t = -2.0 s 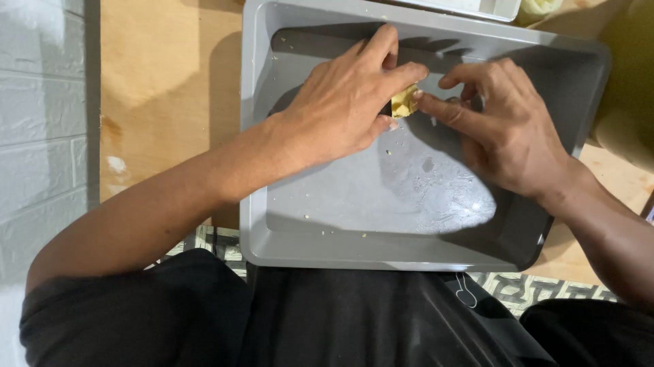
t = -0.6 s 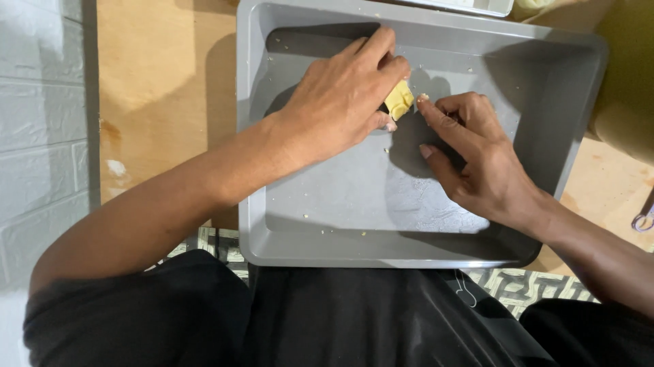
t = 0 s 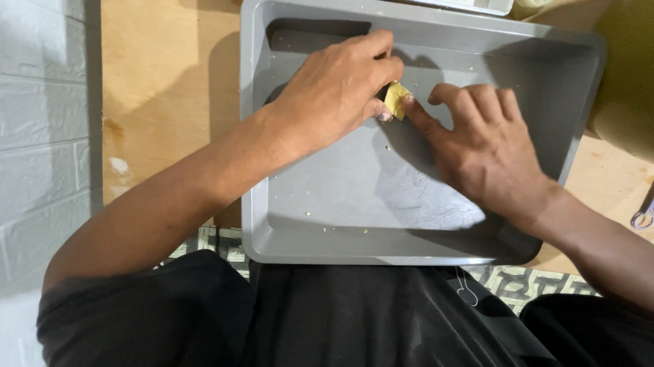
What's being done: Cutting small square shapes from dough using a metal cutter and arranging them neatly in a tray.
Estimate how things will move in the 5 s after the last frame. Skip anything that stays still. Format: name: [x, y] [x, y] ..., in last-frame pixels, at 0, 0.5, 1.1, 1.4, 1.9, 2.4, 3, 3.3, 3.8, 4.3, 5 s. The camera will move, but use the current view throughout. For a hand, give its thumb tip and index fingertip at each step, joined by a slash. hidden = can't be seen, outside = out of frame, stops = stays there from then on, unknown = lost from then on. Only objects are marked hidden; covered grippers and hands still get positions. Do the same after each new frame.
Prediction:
left hand: [384, 117]/[381, 86] [388, 113]/[384, 88] [386, 109]/[380, 88] [385, 112]/[380, 87] [385, 124]/[385, 79] [391, 80]/[382, 86] [384, 119]/[388, 72] [377, 120]/[384, 80] [361, 108]/[379, 84] [374, 114]/[378, 89] [384, 117]/[379, 89]
right hand: [433, 125]/[406, 100] [464, 111]/[418, 86] [440, 122]/[404, 106] [436, 130]/[406, 112] [457, 100]/[413, 88] [442, 90]/[400, 78] [445, 88]/[399, 82] [439, 90]/[398, 85] [434, 113]/[393, 115] [455, 105]/[402, 101] [445, 140]/[414, 123]

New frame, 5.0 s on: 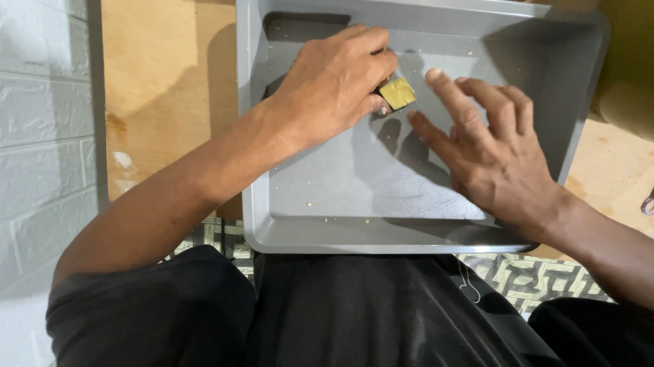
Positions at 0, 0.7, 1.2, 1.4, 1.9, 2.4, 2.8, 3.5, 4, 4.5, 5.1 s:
left hand: [384, 106]/[377, 77] [386, 105]/[367, 92] [384, 101]/[367, 94] [384, 103]/[368, 91] [374, 102]/[370, 85] [361, 78]/[376, 62] [382, 101]/[387, 58] [395, 115]/[398, 71] [392, 111]/[390, 86] [388, 112]/[398, 80] [385, 107]/[390, 81]
right hand: [445, 126]/[413, 110] [413, 136]/[411, 93] [405, 136]/[403, 88] [401, 136]/[396, 85] [408, 127]/[403, 74] [411, 120]/[413, 64] [420, 148]/[408, 84] [429, 140]/[430, 99] [413, 154]/[430, 96] [417, 154]/[415, 96] [414, 149]/[411, 88]

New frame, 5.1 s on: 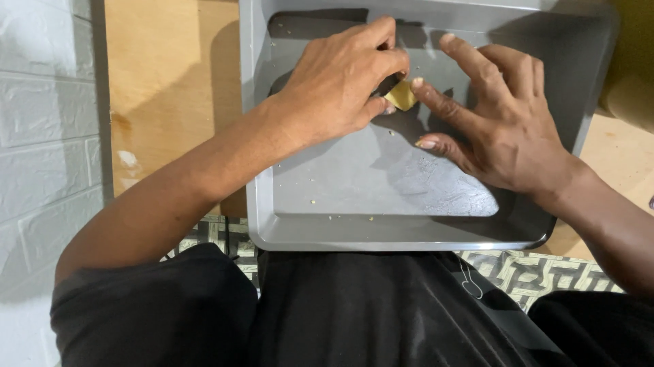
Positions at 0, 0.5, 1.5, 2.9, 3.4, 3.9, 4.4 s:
square metal cutter: [399, 95] [402, 96] [404, 97] [413, 98] [420, 98] stops
yellow dough square: [402, 95] [404, 95] [407, 96] [409, 97] [416, 99] stops
left hand: [389, 104]/[394, 78] [380, 94]/[396, 72] [391, 106]/[414, 61] [396, 137]/[391, 84] [392, 123]/[426, 87] [409, 131]/[424, 81] [416, 122]/[409, 75]
right hand: [418, 146]/[415, 85] [425, 145]/[418, 82] [445, 147]/[453, 84] [494, 179]/[508, 141] [495, 182]/[508, 142] [492, 182]/[506, 141] [494, 182]/[503, 145]

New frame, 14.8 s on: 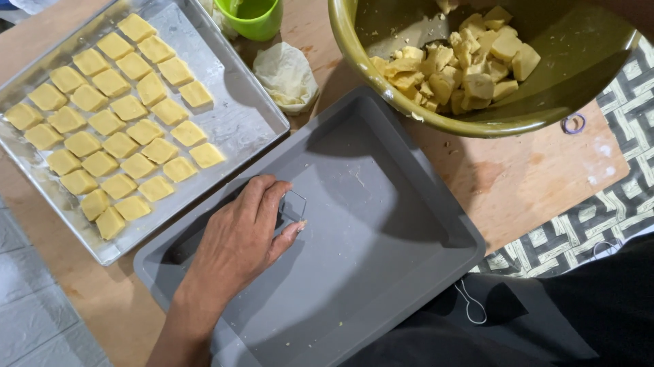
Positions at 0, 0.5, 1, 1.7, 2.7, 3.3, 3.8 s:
square metal cutter: [291, 207] [293, 206] [304, 201] stops
yellow dough lump: hidden hidden [397, 189] [298, 203] [308, 198] stops
left hand: [301, 222]/[286, 188] [302, 221]/[287, 189] [315, 216]/[286, 187] [306, 211]/[279, 196] [313, 206]/[282, 194] [299, 201]/[282, 196] [299, 196]/[283, 194]

